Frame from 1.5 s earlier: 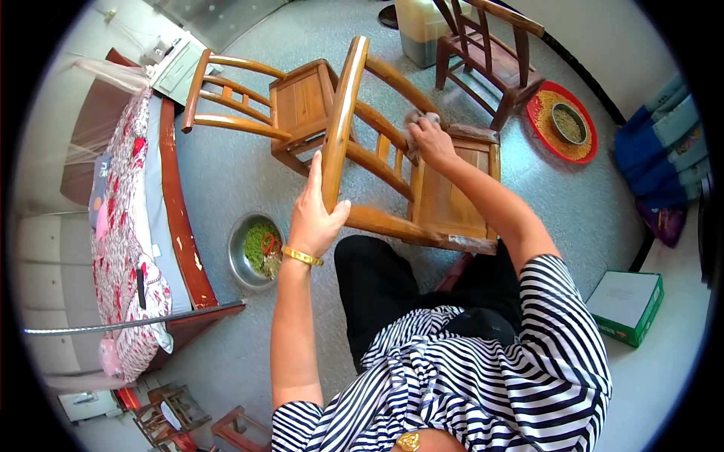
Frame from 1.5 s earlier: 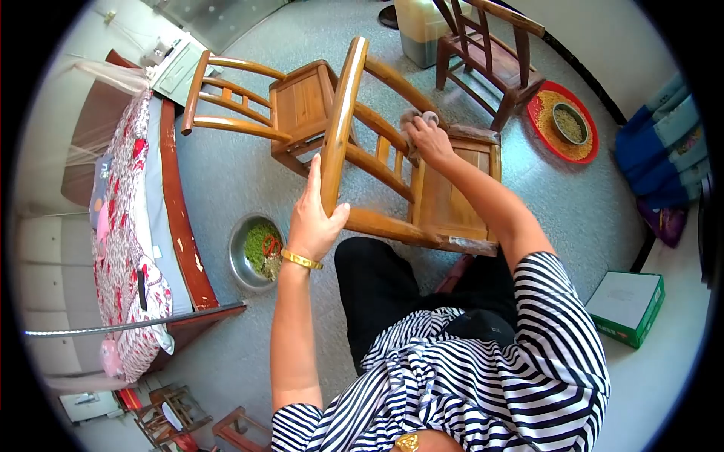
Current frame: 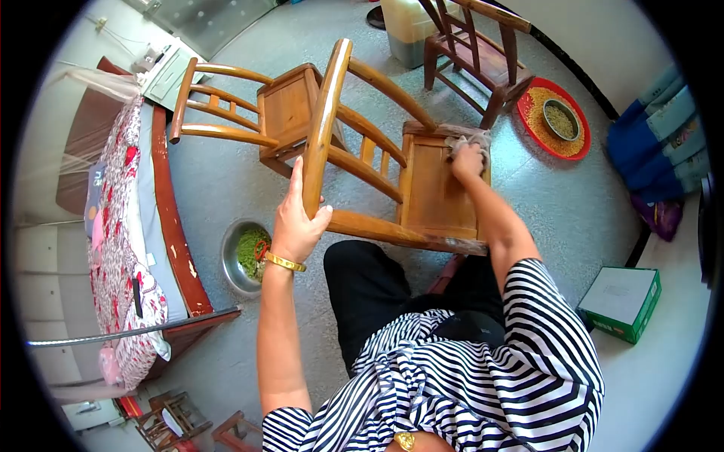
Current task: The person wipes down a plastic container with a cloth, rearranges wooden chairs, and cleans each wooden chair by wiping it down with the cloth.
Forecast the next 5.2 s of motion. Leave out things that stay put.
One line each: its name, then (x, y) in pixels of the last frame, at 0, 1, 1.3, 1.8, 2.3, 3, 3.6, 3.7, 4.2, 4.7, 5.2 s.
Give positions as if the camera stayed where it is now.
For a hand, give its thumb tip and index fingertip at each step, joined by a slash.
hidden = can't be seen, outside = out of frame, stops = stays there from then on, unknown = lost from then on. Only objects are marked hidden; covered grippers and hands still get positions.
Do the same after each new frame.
light brown wooden chair: (394, 172) (394, 178) (396, 183) (389, 188) (386, 187) (387, 192) (391, 176) (390, 175) (393, 177) (389, 170) (393, 167)
gray cleaning cloth: (468, 148) (414, 184) (412, 206) (366, 197) (396, 212) (334, 142) (411, 187) (414, 189) (340, 93) (395, 143) (415, 176)
left hand: (328, 208)/(299, 160) (328, 204)/(299, 158) (328, 199)/(299, 156) (306, 172)/(286, 150) (303, 171)/(286, 153) (305, 173)/(288, 153) (310, 171)/(288, 151) (314, 171)/(290, 153) (337, 187)/(301, 154) (337, 192)/(302, 153) (329, 191)/(300, 149)
right hand: (459, 151)/(464, 147) (414, 202)/(406, 194) (408, 220)/(400, 212) (354, 183)/(352, 186) (397, 208)/(399, 206) (352, 173)/(340, 160) (410, 204)/(402, 201) (414, 201)/(410, 195) (359, 100)/(355, 80) (399, 143)/(394, 128) (416, 193)/(414, 181)

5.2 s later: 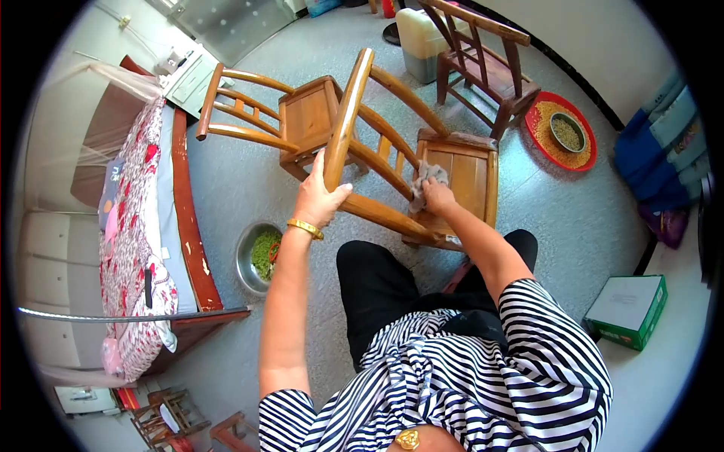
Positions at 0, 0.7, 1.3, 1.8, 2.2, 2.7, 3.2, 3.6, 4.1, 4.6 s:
gray cleaning cloth: (427, 183) (401, 63) (428, 116) (453, 154) (457, 173) (487, 160) (464, 202) (437, 220) (421, 74) (464, 145)
left hand: (346, 187)/(321, 149) (330, 166)/(313, 138) (304, 164)/(294, 138) (314, 162)/(304, 134) (318, 157)/(310, 128) (316, 155)/(310, 126) (320, 153)/(313, 123) (324, 151)/(317, 118) (328, 151)/(324, 118) (326, 150)/(323, 114)
right hand: (427, 198)/(425, 188) (412, 64)/(412, 54) (426, 124)/(433, 111) (430, 183)/(439, 173) (463, 171)/(461, 169) (484, 172)/(487, 156) (465, 215)/(469, 193) (439, 230)/(438, 212) (426, 83)/(412, 68) (464, 152)/(454, 143)

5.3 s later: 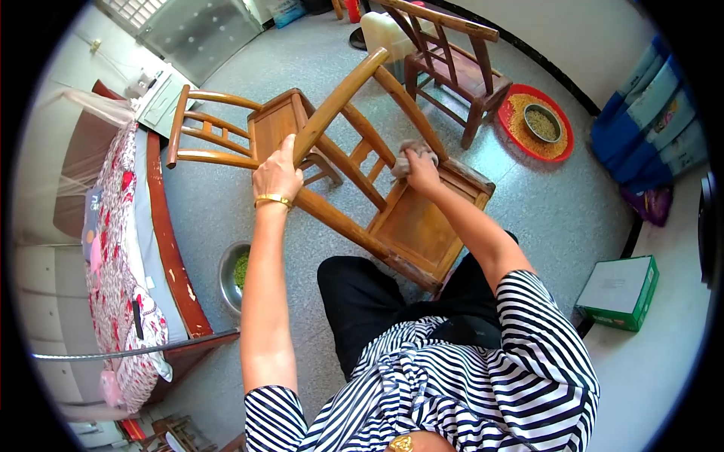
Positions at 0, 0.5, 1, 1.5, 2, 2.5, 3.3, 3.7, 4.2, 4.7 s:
light brown wooden chair: (385, 179) (384, 177) (385, 195) (354, 219) (353, 213) (353, 212) (349, 216) stops
gray cleaning cloth: (412, 157) (418, 167) (418, 215) (377, 217) (337, 165) (386, 219) (358, 210) (338, 188) (311, 181) (357, 209)
left hand: (296, 170)/(288, 134) (295, 170)/(289, 136) (290, 185)/(283, 154) (279, 229)/(255, 193) (280, 214)/(264, 185) (280, 214)/(264, 186) (282, 212)/(264, 185) (283, 212)/(265, 186) (281, 204)/(266, 184) (272, 199)/(265, 183)
right hand: (411, 173)/(409, 153) (421, 178)/(418, 160) (426, 232)/(418, 216) (390, 230)/(372, 209) (349, 189)/(330, 157) (391, 234)/(377, 216) (362, 218)/(354, 194) (341, 201)/(339, 175) (319, 210)/(299, 183) (360, 225)/(347, 219)

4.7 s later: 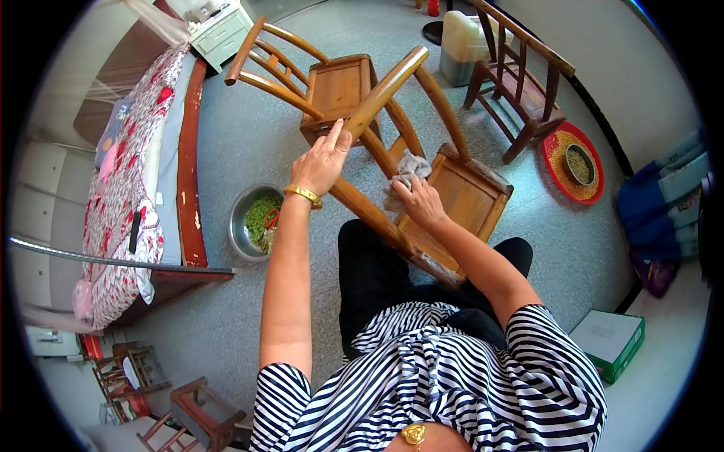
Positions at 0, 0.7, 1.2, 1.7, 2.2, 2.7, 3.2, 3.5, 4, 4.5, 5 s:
light brown wooden chair: (409, 174) (409, 178) (413, 175) (416, 177) (412, 181) (415, 181) (414, 183) (412, 184) (422, 180) (427, 176) (427, 175)
gray cleaning cloth: (407, 177) (406, 122) (418, 155) (424, 199) (442, 235) (419, 221) (420, 227) (452, 257) (498, 196) (491, 167) (450, 189)
left hand: (349, 133)/(336, 120) (319, 118)/(335, 121) (333, 122)/(339, 124) (341, 122)/(337, 122) (344, 123)/(337, 122) (352, 126)/(338, 121) (349, 126)/(338, 120) (351, 126)/(338, 122) (356, 134)/(334, 120) stops
right hand: (405, 193)/(396, 183) (412, 143)/(411, 105) (423, 169)/(425, 139) (421, 223)/(419, 215) (446, 237)/(440, 232) (418, 237)/(406, 226) (419, 243)/(406, 233) (454, 264)/(446, 260) (502, 204)/(492, 194) (477, 179)/(474, 168) (447, 192)/(447, 179)

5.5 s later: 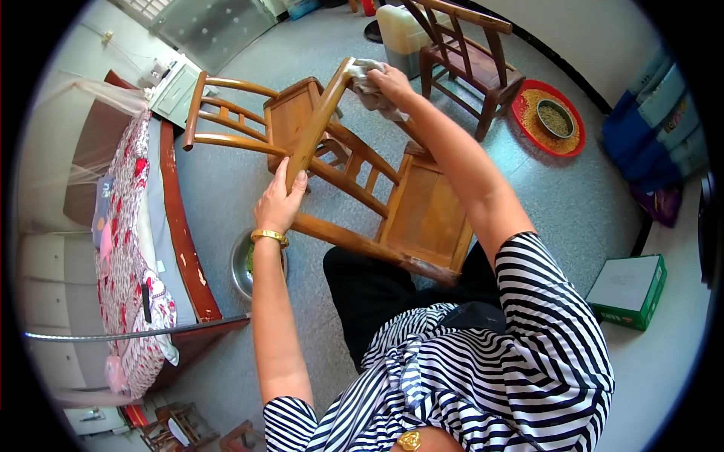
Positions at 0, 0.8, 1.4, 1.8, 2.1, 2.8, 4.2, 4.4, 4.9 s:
light brown wooden chair: (382, 186) (419, 160) (472, 160) (449, 163) (414, 178) (397, 216) (374, 199) (377, 199) (385, 210)
gray cleaning cloth: (372, 87) (455, 174) (407, 219) (489, 240) (515, 188) (393, 272) (405, 226) (426, 230) (436, 220)
left hand: (303, 173)/(286, 157) (331, 151)/(333, 105) (370, 110)/(385, 92) (336, 110)/(347, 97) (291, 115)/(300, 106) (306, 203)/(306, 184) (272, 161)/(270, 166) (266, 165)/(267, 168) (271, 190)/(270, 185)
right hand: (370, 74)/(372, 73) (448, 191)/(455, 175) (425, 248)/(421, 240) (499, 233)/(489, 228) (537, 170)/(514, 163) (398, 297)/(389, 260) (409, 250)/(396, 246) (437, 247)/(421, 241) (447, 238)/(437, 227)

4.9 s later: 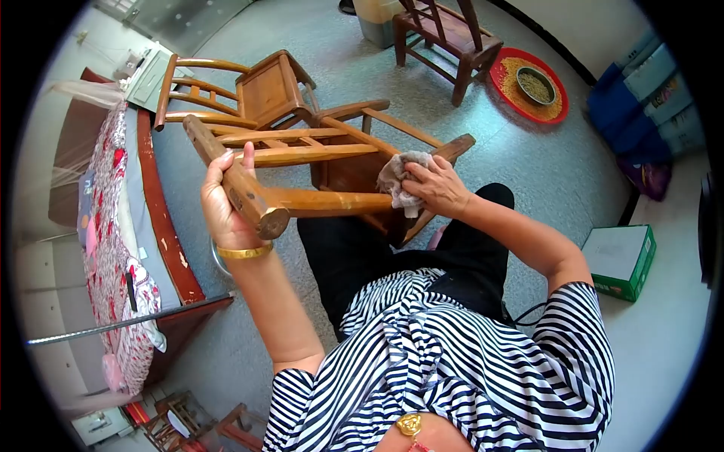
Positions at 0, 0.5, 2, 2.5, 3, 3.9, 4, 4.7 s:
light brown wooden chair: (345, 164) (336, 177) (329, 194) (327, 187) (333, 192) (323, 185) (319, 183) (315, 185)
gray cleaning cloth: (406, 179) (453, 141) (325, 182) (355, 181) (310, 158) (249, 113) (268, 126) (302, 131)
left hand: (227, 150)/(228, 148) (213, 192)/(217, 181) (254, 227)/(245, 207) (312, 230)/(279, 202) (304, 248)/(275, 210) (312, 242)/(276, 201) (310, 245)/(273, 203) (308, 247)/(270, 207)
right hand: (418, 197)/(407, 185) (457, 148)/(461, 138) (352, 206)/(345, 198) (362, 181)/(353, 158) (316, 157)/(314, 138) (266, 127)/(256, 101) (284, 133)/(279, 113) (315, 133)/(314, 127)

